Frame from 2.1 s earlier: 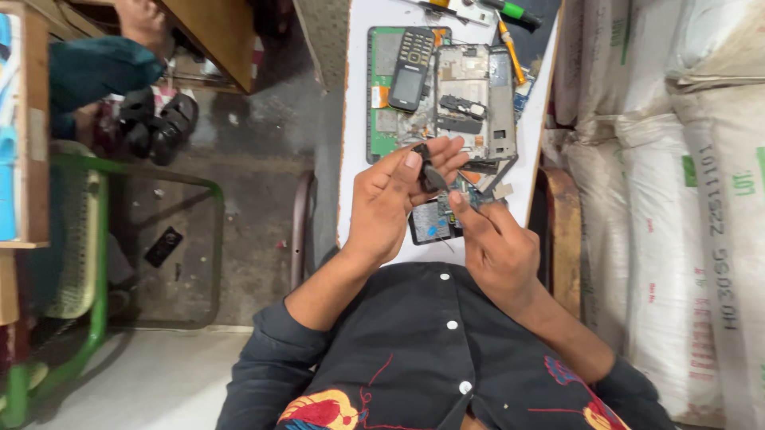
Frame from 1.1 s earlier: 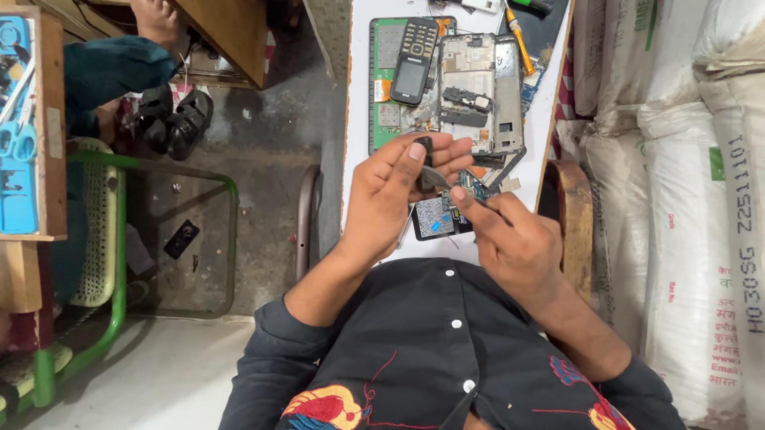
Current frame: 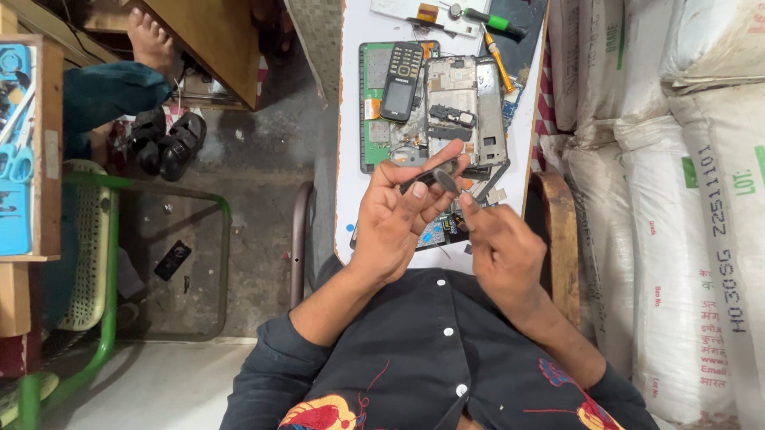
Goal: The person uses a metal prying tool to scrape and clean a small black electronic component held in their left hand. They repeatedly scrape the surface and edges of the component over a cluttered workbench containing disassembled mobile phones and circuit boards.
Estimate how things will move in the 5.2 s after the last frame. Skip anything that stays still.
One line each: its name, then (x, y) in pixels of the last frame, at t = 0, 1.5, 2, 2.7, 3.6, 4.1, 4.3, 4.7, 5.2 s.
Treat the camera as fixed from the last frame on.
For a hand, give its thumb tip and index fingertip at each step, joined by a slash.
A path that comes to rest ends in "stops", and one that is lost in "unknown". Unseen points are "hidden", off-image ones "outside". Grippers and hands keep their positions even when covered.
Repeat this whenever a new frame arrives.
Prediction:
small black electronic component: (428, 178) (456, 224) (480, 244) (475, 266) (468, 256) (481, 243) (487, 240) (481, 226) (478, 194)
gray brush-like scraping tool: (464, 198) (484, 227) (494, 269) (495, 292) (510, 273) (507, 265) (514, 266) (514, 239) (507, 214)
left hand: (418, 183)/(416, 177) (448, 238)/(437, 228) (452, 258)/(447, 250) (454, 280)/(448, 282) (444, 262)/(437, 268) (461, 249)/(456, 248) (468, 247)/(463, 248) (465, 229)/(459, 233) (460, 201)/(456, 203)
right hand: (470, 221)/(462, 195) (485, 248)/(482, 229) (502, 286)/(500, 266) (512, 301)/(505, 290) (506, 292)/(499, 274) (514, 276)/(510, 260) (533, 274)/(525, 258) (525, 252)/(520, 236) (518, 225)/(517, 214)

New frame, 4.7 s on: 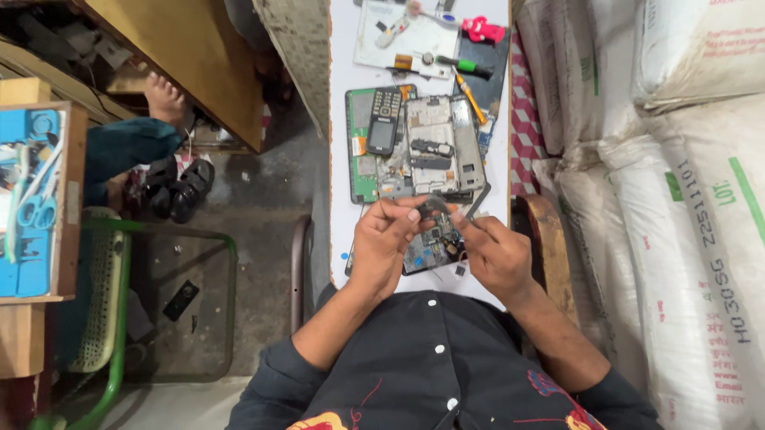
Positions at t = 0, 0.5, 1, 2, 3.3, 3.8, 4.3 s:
small black electronic component: (426, 208) (426, 184) (418, 211) (570, 187) (590, 153) (549, 154) (570, 144)
gray brush-like scraping tool: (454, 217) (452, 199) (442, 194) (606, 195) (634, 153) (593, 151) (616, 145)
left hand: (412, 212)/(407, 216) (411, 191)/(407, 193) (403, 225)/(397, 219) (359, 158)/(323, 134) unknown
right hand: (469, 230)/(455, 211) (463, 209)/(458, 198) (430, 222)/(439, 190) (595, 188)/(585, 193) (610, 154)/(607, 160) (568, 154)/(571, 160) (592, 148)/(588, 153)

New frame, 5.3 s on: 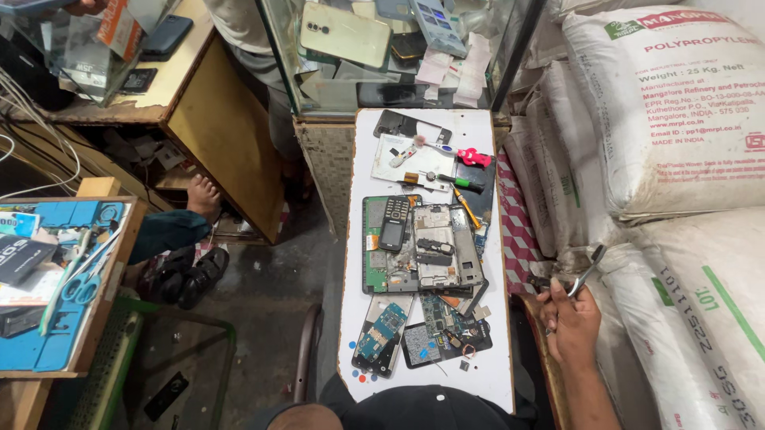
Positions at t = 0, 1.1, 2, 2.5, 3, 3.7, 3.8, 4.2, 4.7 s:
small black electronic component: (541, 282) (536, 287) (424, 291) (405, 273) (407, 283) (412, 293) (414, 296) (403, 288) (395, 288)
gray brush-like scraping tool: (578, 283) (575, 292) (459, 301) (432, 280) (429, 300) (430, 306) (447, 302) (427, 299) (428, 299)
right hand: (556, 284)/(557, 289) (552, 291)/(553, 292) (456, 323)/(454, 288) (449, 302)/(426, 276) (451, 322)/(426, 297) (460, 327)/(432, 300) (461, 325)/(436, 298) (448, 323)/(422, 293) (439, 326)/(418, 296)

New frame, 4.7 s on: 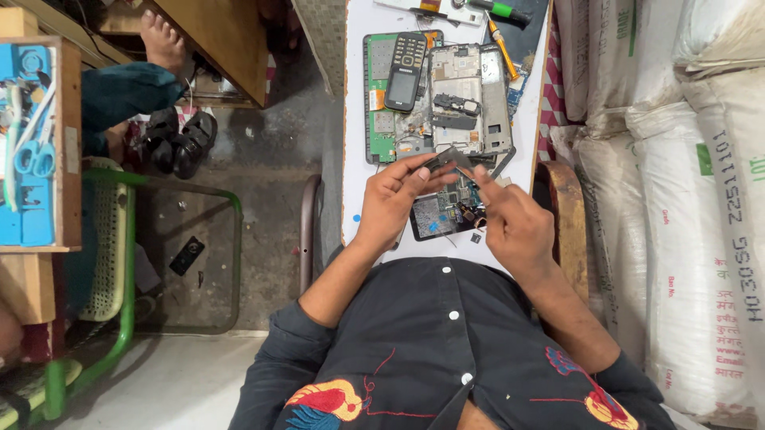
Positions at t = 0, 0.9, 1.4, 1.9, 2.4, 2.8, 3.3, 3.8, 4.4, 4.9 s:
small black electronic component: (438, 161) (440, 162) (432, 166) (431, 167) (422, 165) (416, 162) (414, 163) (423, 165) (420, 158) (420, 157)
gray brush-like scraping tool: (479, 176) (479, 173) (470, 179) (467, 175) (461, 176) (454, 171) (447, 174) (446, 182) (438, 175) (463, 163)
left hand: (425, 171)/(438, 156) (427, 173)/(438, 156) (423, 174)/(435, 160) (422, 176)/(435, 164) (409, 175)/(422, 160) (400, 171)/(414, 158) (404, 179)/(414, 165) (418, 179)/(427, 158) (416, 175)/(423, 151) (412, 172)/(420, 152)
right hand: (487, 206)/(470, 172) (488, 202)/(478, 165) (483, 203)/(472, 168) (476, 197)/(467, 163) (471, 198)/(460, 166) (466, 194)/(452, 160) (456, 194)/(444, 163) (469, 196)/(449, 165) (469, 184)/(443, 159) (472, 182)/(460, 159)

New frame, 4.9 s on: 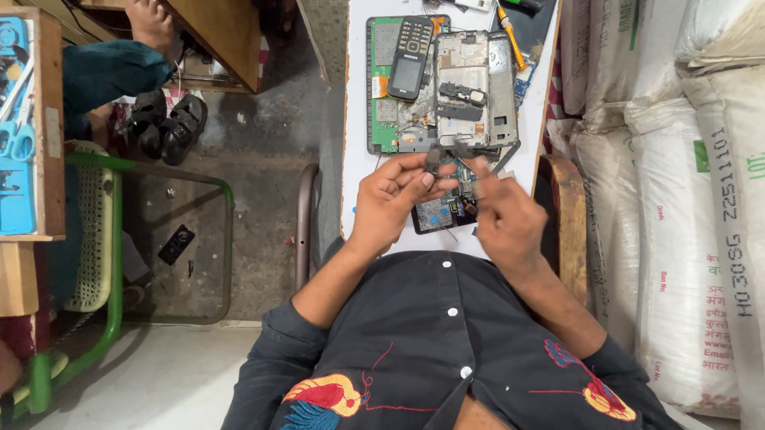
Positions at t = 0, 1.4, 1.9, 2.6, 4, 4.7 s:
small black electronic component: (433, 161) (439, 159) (442, 169) (444, 174) (428, 158) (435, 160)
gray brush-like scraping tool: (478, 170) (475, 164) (483, 173) (468, 195) (472, 170) (493, 159)
right hand: (485, 189)/(476, 166) (491, 186)/(471, 168) (501, 194)/(483, 163) (497, 203)/(476, 177) (470, 182)/(465, 180) (483, 188)/(476, 165)

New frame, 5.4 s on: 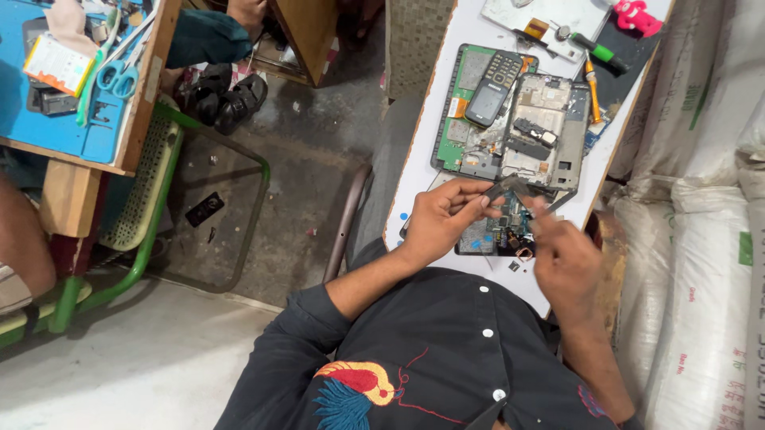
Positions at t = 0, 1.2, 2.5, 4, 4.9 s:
small black electronic component: (498, 189) (507, 219) (509, 220) (503, 215) (511, 226)
gray brush-like scraping tool: (535, 207) (530, 242) (527, 247) (536, 238) (531, 253)
left hand: (481, 199)/(490, 188) (490, 229)/(500, 217) (488, 226)/(497, 215) (488, 231)/(496, 213) (492, 238)/(498, 220)
right hand: (537, 226)/(534, 203) (536, 264)/(537, 237) (538, 266)/(534, 235) (539, 266)/(534, 237) (536, 276)/(532, 245)

